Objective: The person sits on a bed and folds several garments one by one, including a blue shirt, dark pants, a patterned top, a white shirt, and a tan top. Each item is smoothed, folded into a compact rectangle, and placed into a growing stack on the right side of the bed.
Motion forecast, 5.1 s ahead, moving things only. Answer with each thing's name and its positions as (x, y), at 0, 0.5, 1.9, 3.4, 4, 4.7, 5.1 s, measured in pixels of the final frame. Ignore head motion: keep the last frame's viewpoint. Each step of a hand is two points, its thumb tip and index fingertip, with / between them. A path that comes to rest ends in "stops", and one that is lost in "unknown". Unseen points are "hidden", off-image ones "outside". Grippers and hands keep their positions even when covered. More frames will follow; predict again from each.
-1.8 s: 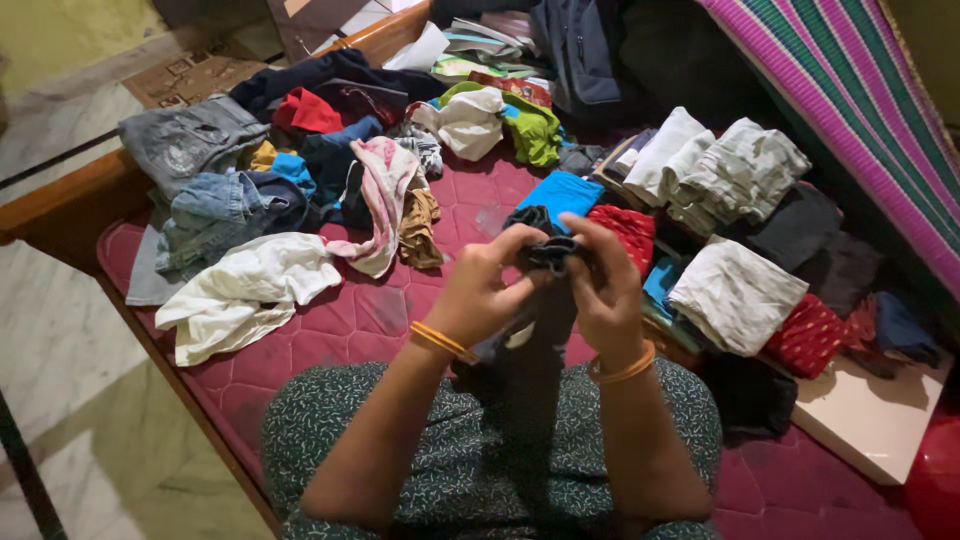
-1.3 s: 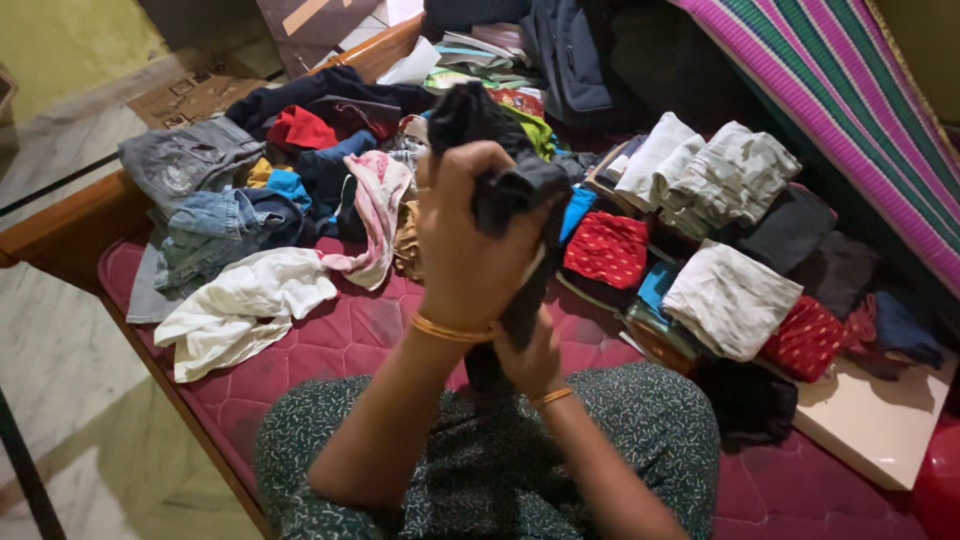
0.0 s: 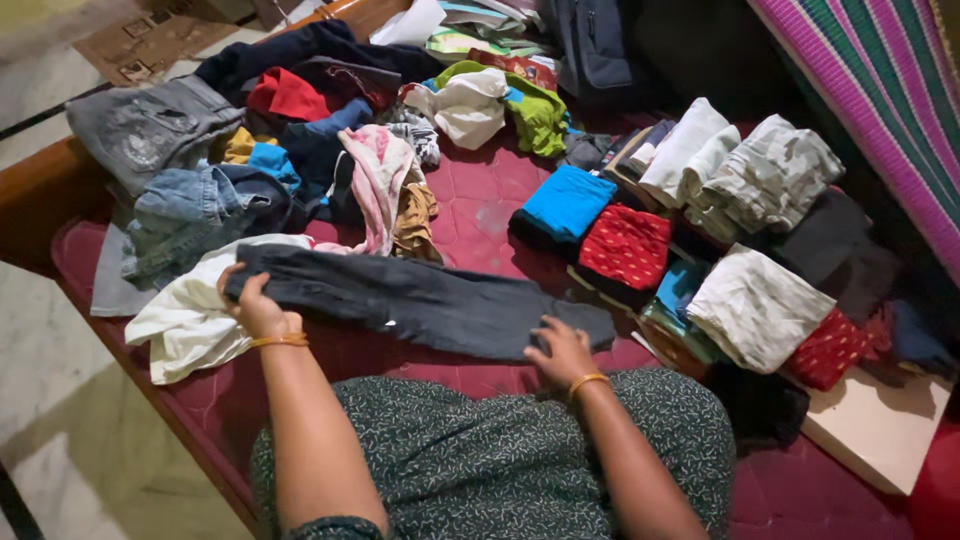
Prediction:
dark grey pants: (427, 301) (424, 304) (412, 303) (438, 341) (438, 343) (437, 339) (445, 336)
left hand: (265, 278)/(239, 268) (266, 287)/(266, 262) (255, 268)/(219, 260) (405, 310)/(410, 307) (402, 313)/(400, 300) (412, 310)/(402, 297) (415, 300)/(412, 284)
right hand: (529, 354)/(536, 328) (568, 320)/(581, 312) (570, 304)/(585, 298) (609, 322)/(608, 313) (592, 325)/(605, 318) (582, 337)/(598, 322) (612, 318)/(631, 307)

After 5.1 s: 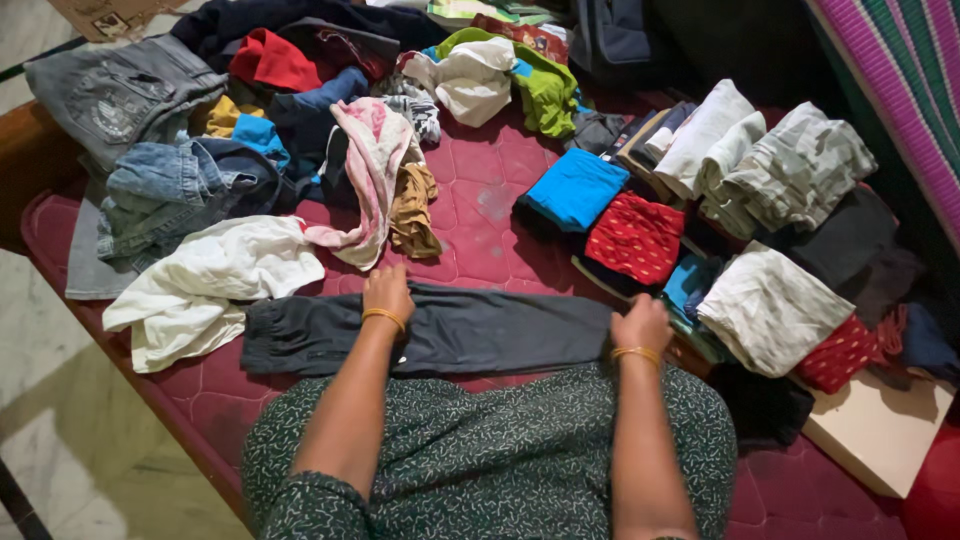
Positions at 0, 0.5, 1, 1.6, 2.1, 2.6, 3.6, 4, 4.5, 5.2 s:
dark grey pants: (438, 328) (427, 332) (443, 335) (509, 321) (487, 310) (498, 319) (492, 324) (641, 323) (519, 330) (531, 317)
left hand: (407, 290)/(404, 273) (355, 288)/(350, 274) (315, 310)/(277, 309) (438, 309)/(420, 306) (416, 307)/(403, 298) (452, 318)/(443, 304) (425, 291)/(404, 275) (439, 296)/(434, 289) (413, 283)/(411, 278) (469, 317)/(461, 307)
right hand: (613, 313)/(632, 303) (561, 320)/(584, 302) (524, 326)/(528, 318) (569, 321)/(567, 311) (542, 314)/(557, 306) (565, 331)/(580, 325) (550, 324)/(542, 318) (657, 314)/(633, 281) (445, 357)/(453, 311) (561, 319)/(582, 293)

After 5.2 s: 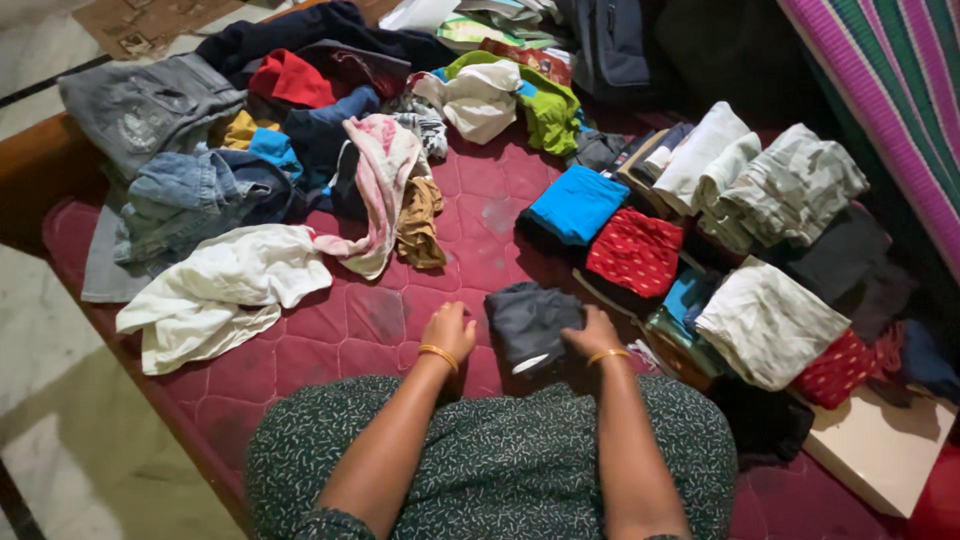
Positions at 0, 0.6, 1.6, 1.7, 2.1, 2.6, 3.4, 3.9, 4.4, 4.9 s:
dark grey pants: (533, 324) (517, 338) (584, 201) (579, 211) stops
black-and-white patterned garment: (425, 129) (425, 129) (425, 129) (425, 129) (425, 129) (460, 146) (492, 375) (493, 387) (504, 384) (558, 452)
left hand: (472, 322)/(464, 312) (468, 325)/(458, 326) (481, 336)/(466, 329) (480, 329)/(466, 326) (478, 318)/(461, 298) (480, 312)/(463, 299) (492, 341)/(498, 330) (481, 352)/(484, 343) (472, 321)/(477, 311) (462, 384)/(469, 384)
right hand: (562, 327)/(583, 302) (541, 334)/(541, 325) (541, 251)/(557, 220) (513, 274)/(519, 261) (450, 201)/(452, 196) (484, 149)/(480, 142) (506, 386)/(520, 341) (507, 402)/(511, 372) (543, 383)/(539, 363) (658, 450)/(650, 429)

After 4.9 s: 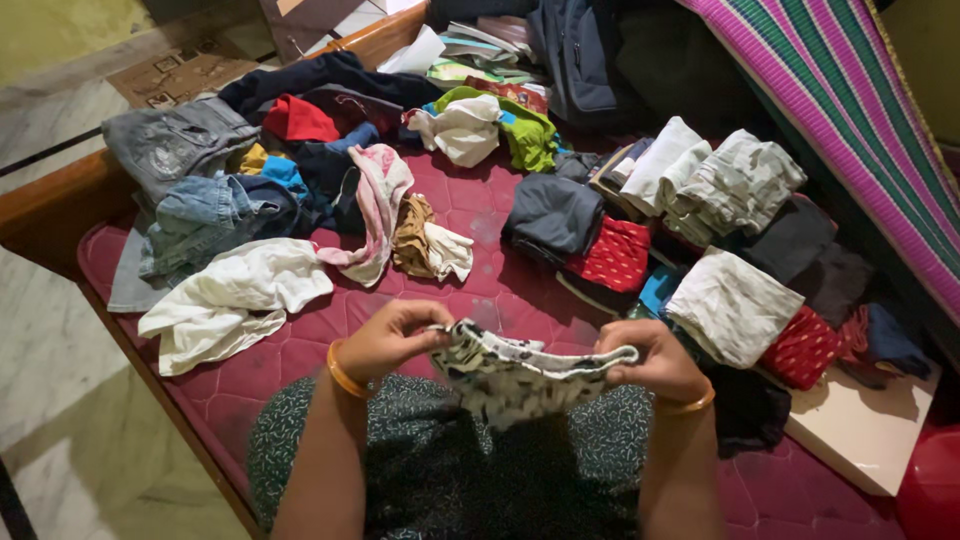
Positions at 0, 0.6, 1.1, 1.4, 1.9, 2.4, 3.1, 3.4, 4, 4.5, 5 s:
black-and-white patterned garment: (522, 378) (478, 370) (482, 355) (486, 340) (468, 303) (461, 331) (460, 332) (462, 322) stops
left hand: (446, 338)/(452, 338) (490, 314)/(502, 309) (499, 363)/(513, 306) (477, 322)/(493, 296) (360, 256)/(360, 249) (357, 296)/(346, 299) (364, 299)/(342, 304) (365, 300)/(344, 304) (466, 380)/(470, 322) (459, 358)/(460, 348) (458, 339)/(458, 336)
right hand: (608, 379)/(604, 366) (487, 367)/(489, 355) (500, 344)/(511, 329) (513, 361)/(505, 335) (591, 350)/(595, 342) (567, 324)/(576, 320) (565, 347)/(592, 333) (579, 321)/(596, 311) (563, 334)/(566, 332) (553, 342)/(551, 337) (549, 335)/(549, 330)

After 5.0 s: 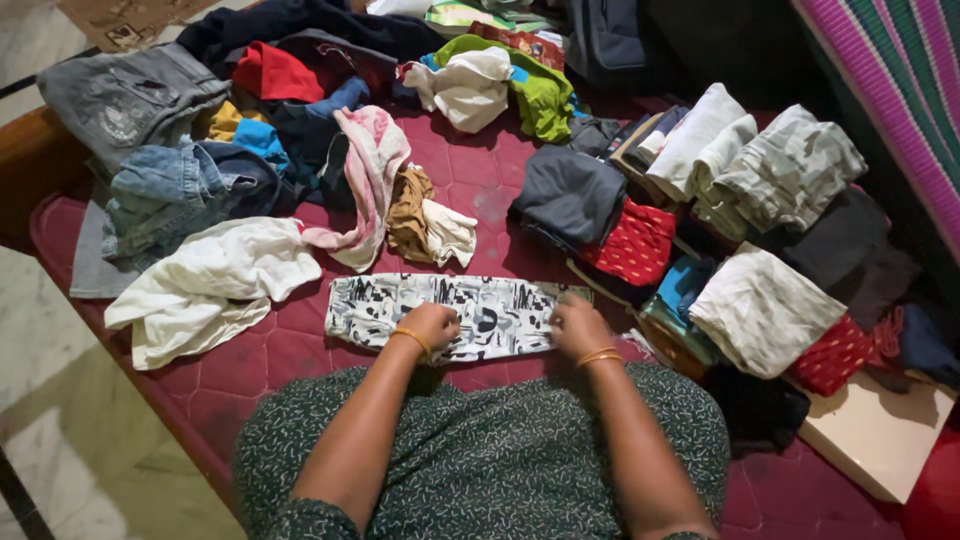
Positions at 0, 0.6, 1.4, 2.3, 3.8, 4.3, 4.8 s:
black-and-white patterned garment: (461, 315) (461, 317) (461, 317) (515, 313) (499, 337) (510, 339) (593, 225)
left hand: (455, 332)/(455, 328) (424, 291)/(419, 272) (417, 284)/(404, 270) (488, 301)/(497, 302) (436, 290)/(434, 294) (493, 333)/(495, 321) (476, 350)/(465, 319)
right hand: (555, 331)/(555, 324) (543, 295)/(553, 289) (527, 296)/(541, 273) (529, 314)/(532, 303) (512, 329)/(519, 316) (521, 337)/(517, 331) (614, 259)/(622, 222)

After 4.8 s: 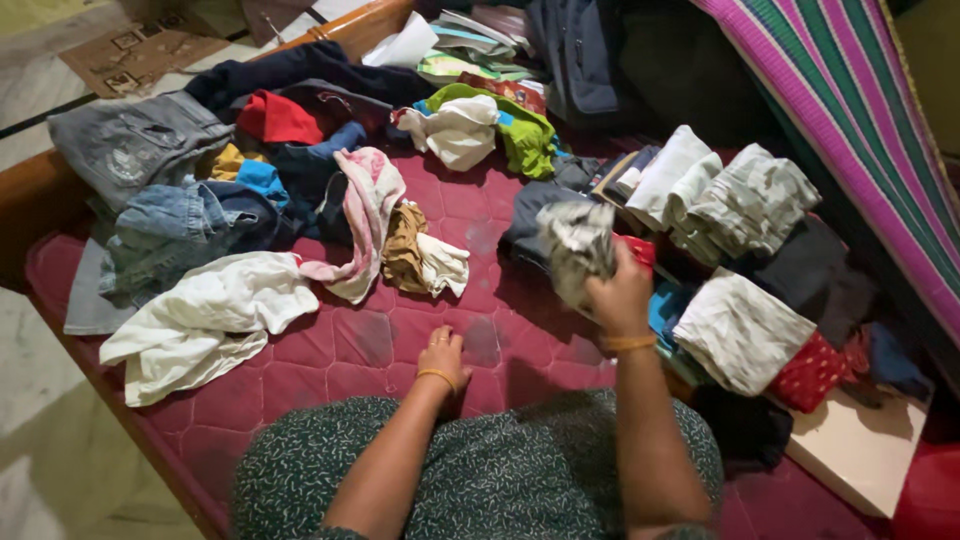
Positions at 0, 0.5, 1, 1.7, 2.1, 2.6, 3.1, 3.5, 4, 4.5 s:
black-and-white patterned garment: (578, 247) (572, 220) (571, 228) stops
small white garment: (442, 266) (442, 266) (437, 272) (507, 337) (485, 355) (484, 371) (536, 373) (514, 408) (492, 346) (472, 359)
left hand: (469, 372)/(458, 341) (472, 359)/(462, 339) (465, 345)/(455, 333) (481, 329)/(478, 343) (460, 353)/(457, 350) (471, 356)/(456, 328) (454, 345)/(449, 339) (506, 380)/(509, 365) (440, 342)/(451, 334) (467, 359)/(471, 348)
right hand: (598, 279)/(605, 244) (536, 260)/(557, 225) (440, 289)/(448, 265) (554, 328)/(543, 336) (501, 384)/(519, 354) (526, 351)/(512, 348) (569, 333)/(557, 334) (522, 374)/(502, 359) (596, 327)/(586, 319) (466, 371)/(471, 337)

